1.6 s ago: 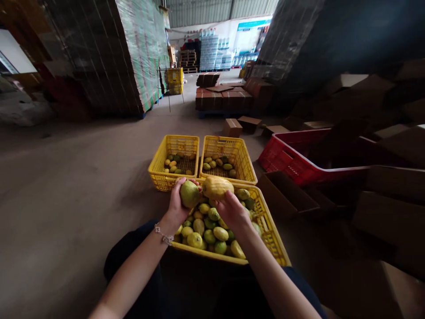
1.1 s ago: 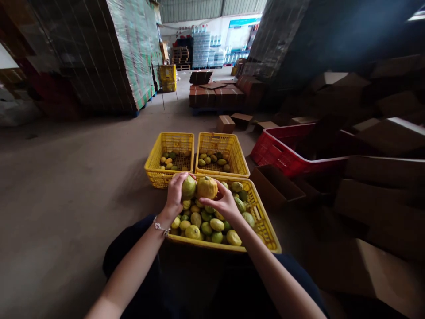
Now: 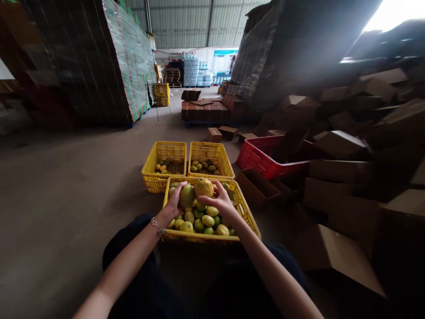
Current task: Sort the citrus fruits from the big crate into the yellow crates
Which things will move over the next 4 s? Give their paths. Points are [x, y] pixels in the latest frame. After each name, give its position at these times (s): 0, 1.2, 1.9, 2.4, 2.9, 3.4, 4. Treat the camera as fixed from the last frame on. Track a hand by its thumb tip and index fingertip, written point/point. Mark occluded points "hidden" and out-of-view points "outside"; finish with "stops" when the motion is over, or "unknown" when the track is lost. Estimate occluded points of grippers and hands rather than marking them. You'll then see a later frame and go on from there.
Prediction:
green citrus fruit: [187, 196] [195, 193] [196, 192] [192, 195] [192, 197] [190, 195] [190, 192]
large yellow citrus fruit: [204, 191] [212, 198] [213, 198] [211, 197] [211, 199] stops
left hand: [188, 179]/[190, 186] [195, 179]/[200, 187] [204, 187]/[204, 189] [187, 185]/[193, 184] [187, 186]/[192, 187] [184, 184]/[187, 182] [185, 182]/[188, 183]
right hand: [197, 197]/[205, 185] [200, 203]/[209, 188] [201, 201]/[210, 188] [211, 190]/[206, 192] [211, 191]/[206, 193] [216, 188]/[214, 189] [218, 192]/[211, 190]

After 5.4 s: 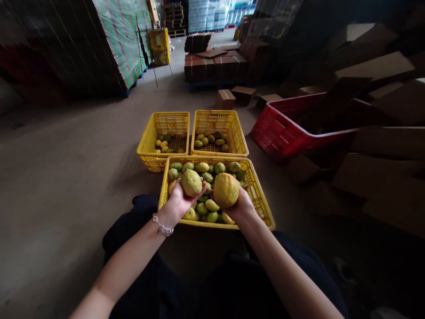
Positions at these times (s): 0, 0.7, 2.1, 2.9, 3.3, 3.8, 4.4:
large yellow citrus fruit: hidden [226, 190] [216, 188] [217, 187] [222, 191] [222, 189] [217, 187]
left hand: [184, 176]/[193, 172] [180, 173]/[188, 172] [180, 168]/[190, 171] [179, 173]/[188, 172] [183, 173]/[192, 172] [182, 167]/[188, 168] [188, 174]/[197, 174]

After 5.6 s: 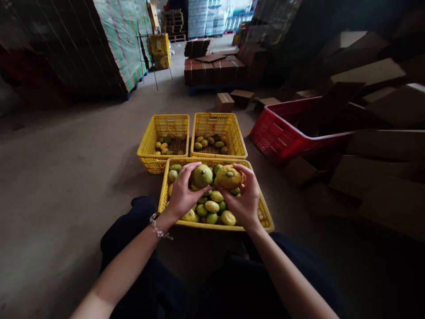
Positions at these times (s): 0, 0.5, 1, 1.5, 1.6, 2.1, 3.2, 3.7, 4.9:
green citrus fruit: [202, 176] [208, 183] [209, 184] [209, 185] [207, 182] [202, 176] [199, 182] [196, 181] [191, 181]
large yellow citrus fruit: [228, 177] [233, 183] [236, 186] [236, 184] [233, 181] [227, 178] [221, 182] [218, 180] [219, 188]
left hand: [212, 186]/[202, 164] [212, 192]/[214, 172] [211, 196]/[207, 178] [214, 198]/[208, 179] [215, 196]/[206, 173] [202, 174]/[198, 166] [198, 170]/[203, 170] [199, 174]/[199, 172] [186, 172]/[196, 172]
right hand: [217, 183]/[231, 167] [221, 188]/[237, 179] [220, 191]/[248, 194] [220, 191]/[248, 189] [218, 190]/[244, 183] [223, 182]/[232, 169] [224, 177]/[217, 176] [225, 176]/[221, 177] [225, 177]/[220, 179]

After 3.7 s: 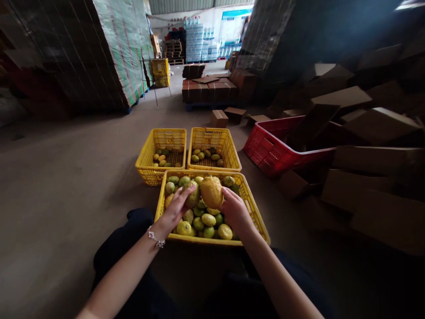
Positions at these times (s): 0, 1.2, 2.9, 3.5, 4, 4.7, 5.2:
large yellow citrus fruit: [212, 192] [213, 200] [220, 203] [217, 207] [220, 204] [221, 202] [219, 200]
left hand: [194, 186]/[194, 184] [182, 184]/[192, 184] [183, 183]/[195, 183] [186, 187]/[194, 183] [184, 186]/[194, 185] stops

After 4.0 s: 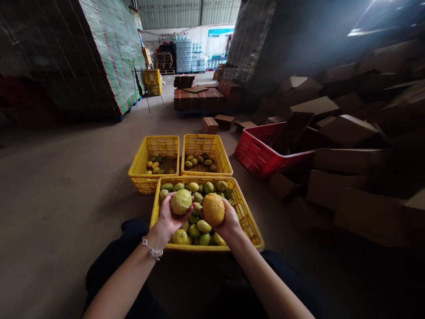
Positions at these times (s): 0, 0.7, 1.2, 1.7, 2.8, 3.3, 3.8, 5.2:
green citrus fruit: [181, 202] [179, 198] [181, 198] [184, 197] [187, 198] [188, 198] [186, 197] [176, 192]
left hand: [178, 193]/[188, 191] [173, 191]/[186, 191] [176, 192]/[185, 189] [176, 191]/[186, 189] [180, 192]/[189, 190] [180, 192]/[190, 190] [181, 189]/[189, 189] [186, 195]/[174, 181]

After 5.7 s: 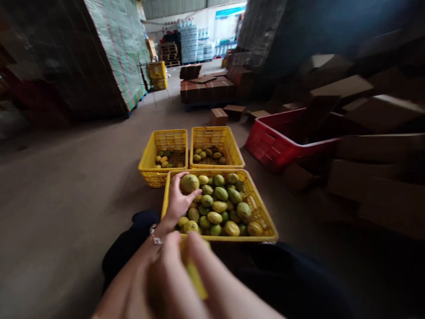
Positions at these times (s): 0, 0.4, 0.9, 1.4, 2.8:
green citrus fruit: [189, 183] [183, 182] [191, 185] [200, 186] [196, 188]
large yellow citrus fruit: hidden hidden [220, 187] [222, 188] [221, 197]
left hand: [198, 189]/[186, 175] [196, 186]/[182, 174] [203, 193]/[189, 176] [203, 187]/[198, 177] [189, 174]/[200, 178]

